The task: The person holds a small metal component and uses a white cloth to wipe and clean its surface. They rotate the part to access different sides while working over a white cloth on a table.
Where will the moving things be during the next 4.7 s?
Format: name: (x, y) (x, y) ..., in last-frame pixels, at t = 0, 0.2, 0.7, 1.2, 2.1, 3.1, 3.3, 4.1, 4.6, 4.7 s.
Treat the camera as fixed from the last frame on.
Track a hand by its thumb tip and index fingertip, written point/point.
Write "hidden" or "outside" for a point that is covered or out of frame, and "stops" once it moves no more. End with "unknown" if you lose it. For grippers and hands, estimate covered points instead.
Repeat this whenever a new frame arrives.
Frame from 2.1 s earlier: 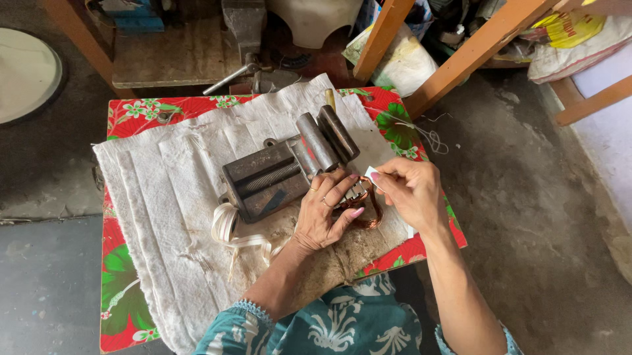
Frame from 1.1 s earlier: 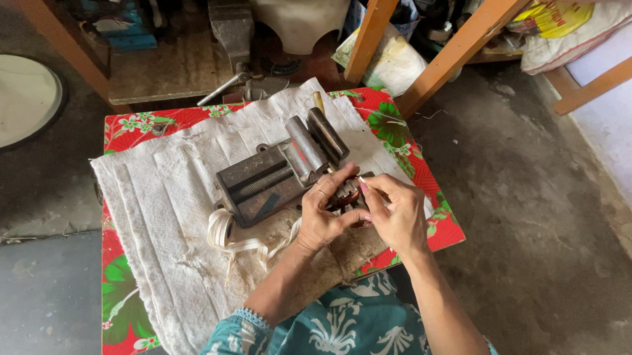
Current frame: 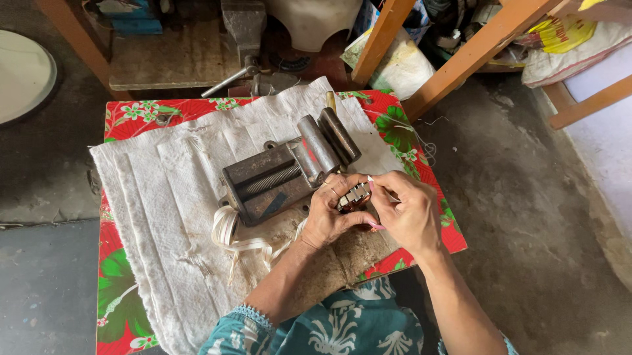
small motor stator with copper windings: (357, 198) (356, 199) (355, 200) (357, 203) (357, 212) (357, 211) (358, 212) (348, 206) stops
small white strip: (370, 179) (365, 184) (367, 183) (377, 192) (371, 189) (377, 202) (383, 191) (360, 191) (364, 195) (364, 195)
left hand: (376, 223)/(365, 180) (376, 224)/(365, 178) (375, 226)/(365, 181) (374, 228)/(365, 184) (365, 230)/(359, 195) (376, 229)/(362, 193) (372, 230)/(361, 197) (367, 235)/(359, 191) (362, 219)/(356, 192) (363, 219)/(357, 191)
right hand: (375, 187)/(377, 183) (372, 192)/(374, 186) (373, 187)/(375, 185) (379, 201)/(378, 195) (371, 189)/(371, 194) (382, 207)/(380, 202) (390, 196)/(388, 195) (366, 194)/(371, 198) (370, 203)/(367, 203) (372, 206)/(367, 202)

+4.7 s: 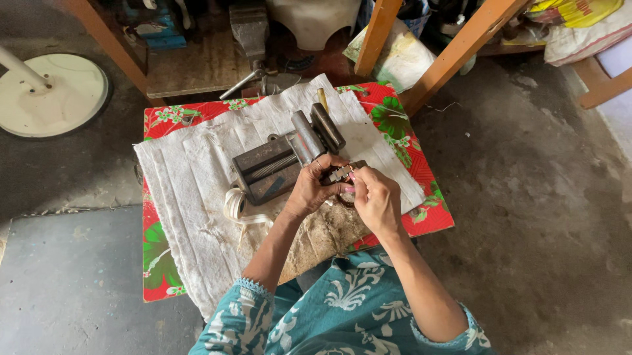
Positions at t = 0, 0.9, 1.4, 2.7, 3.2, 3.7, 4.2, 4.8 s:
small white strip: (352, 170) (353, 160) (354, 163) (366, 161) (355, 163) (371, 165) (351, 162) (353, 165)
left hand: (351, 191)/(345, 167) (354, 194)/(350, 166) (354, 194)/(349, 166) (357, 195)/(350, 169) (355, 185)/(350, 166) (356, 178)/(349, 165) (353, 179)/(347, 167) (349, 179)/(347, 162)
right hand: (358, 179)/(354, 176) (353, 160)/(355, 165) (359, 166)/(361, 164) (371, 168)/(370, 164) (357, 166)/(359, 166) (374, 169)/(372, 167) (354, 165)/(357, 172) (356, 169)/(361, 173)

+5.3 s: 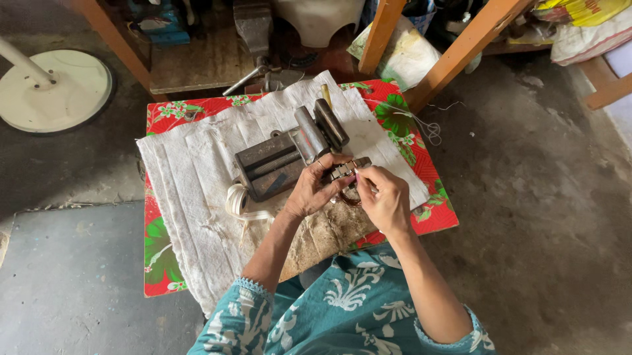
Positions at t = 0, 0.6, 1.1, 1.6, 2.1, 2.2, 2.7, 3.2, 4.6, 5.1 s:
small white strip: (357, 172) (351, 166) (354, 165) (364, 235) (356, 157) (356, 157) (366, 213) (384, 184) hidden hidden
left hand: (349, 181)/(349, 162) (351, 178)/(345, 164) (348, 182)/(346, 161) (355, 172)/(347, 163) (354, 175)/(345, 162) (354, 176)/(345, 163) (354, 177)/(345, 161) (358, 180)/(351, 161) (350, 160)/(350, 163) (347, 160)/(347, 163)
right hand: (361, 176)/(360, 172) (346, 169)/(355, 173) (353, 171)/(360, 177) (359, 189)/(361, 188) (358, 159)/(358, 153) (357, 160)/(356, 155) (355, 165)/(355, 162) (384, 174)/(384, 170) (361, 173)/(365, 189) (358, 175)/(356, 186)

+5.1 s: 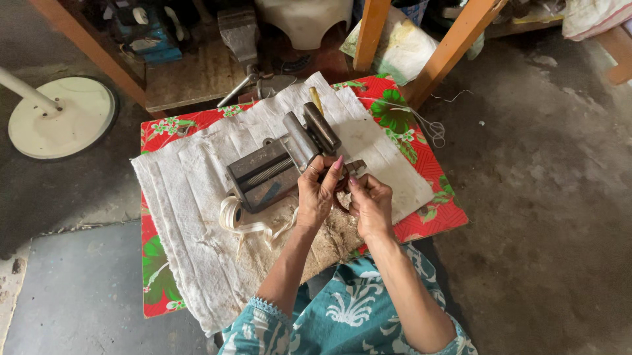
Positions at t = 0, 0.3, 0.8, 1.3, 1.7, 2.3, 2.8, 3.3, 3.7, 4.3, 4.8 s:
right hand: (353, 178)/(353, 190) (354, 176)/(359, 195) (350, 182)/(352, 199) (348, 180)/(350, 180) (347, 180)/(351, 178) (350, 181)/(351, 179) (346, 180)/(350, 181) (345, 185)/(349, 178) (345, 183)/(350, 177) (346, 187)/(348, 180) (345, 189)/(346, 182)

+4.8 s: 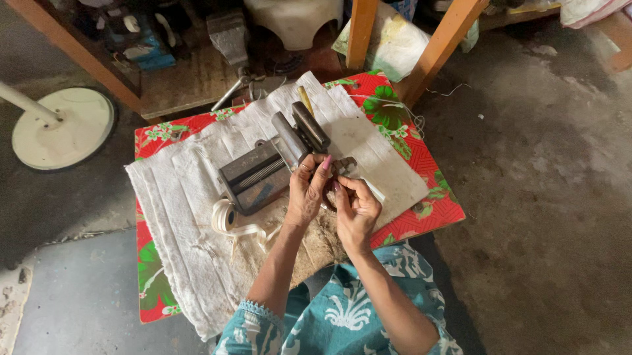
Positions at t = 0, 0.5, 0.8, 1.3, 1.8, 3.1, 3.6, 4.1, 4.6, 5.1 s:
left hand: (327, 163)/(331, 165) (326, 164)/(322, 155) (326, 165)/(328, 163) (326, 165)/(328, 164) (328, 166)/(329, 163) (327, 164)/(325, 164) (328, 163)/(324, 164) (329, 163)/(325, 165) (328, 163)/(324, 165) (328, 164)/(332, 157)
right hand: (336, 186)/(337, 179) (346, 172)/(336, 166) (348, 174)/(336, 167) (342, 185)/(334, 167) (340, 177)/(336, 166) (345, 180)/(336, 166) (346, 177)/(339, 166) (346, 179)/(339, 167) (344, 179)/(338, 167) (338, 180)/(347, 172)

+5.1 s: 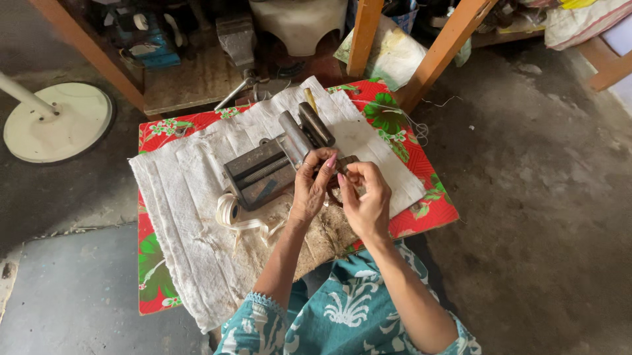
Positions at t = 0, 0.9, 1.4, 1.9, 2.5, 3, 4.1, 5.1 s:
right hand: (342, 177)/(351, 170) (347, 174)/(344, 164) (347, 171)/(347, 165) (347, 170)/(349, 169) (345, 169)/(348, 183) (344, 170)/(346, 177) (345, 174)/(351, 181) (344, 172)/(354, 181)

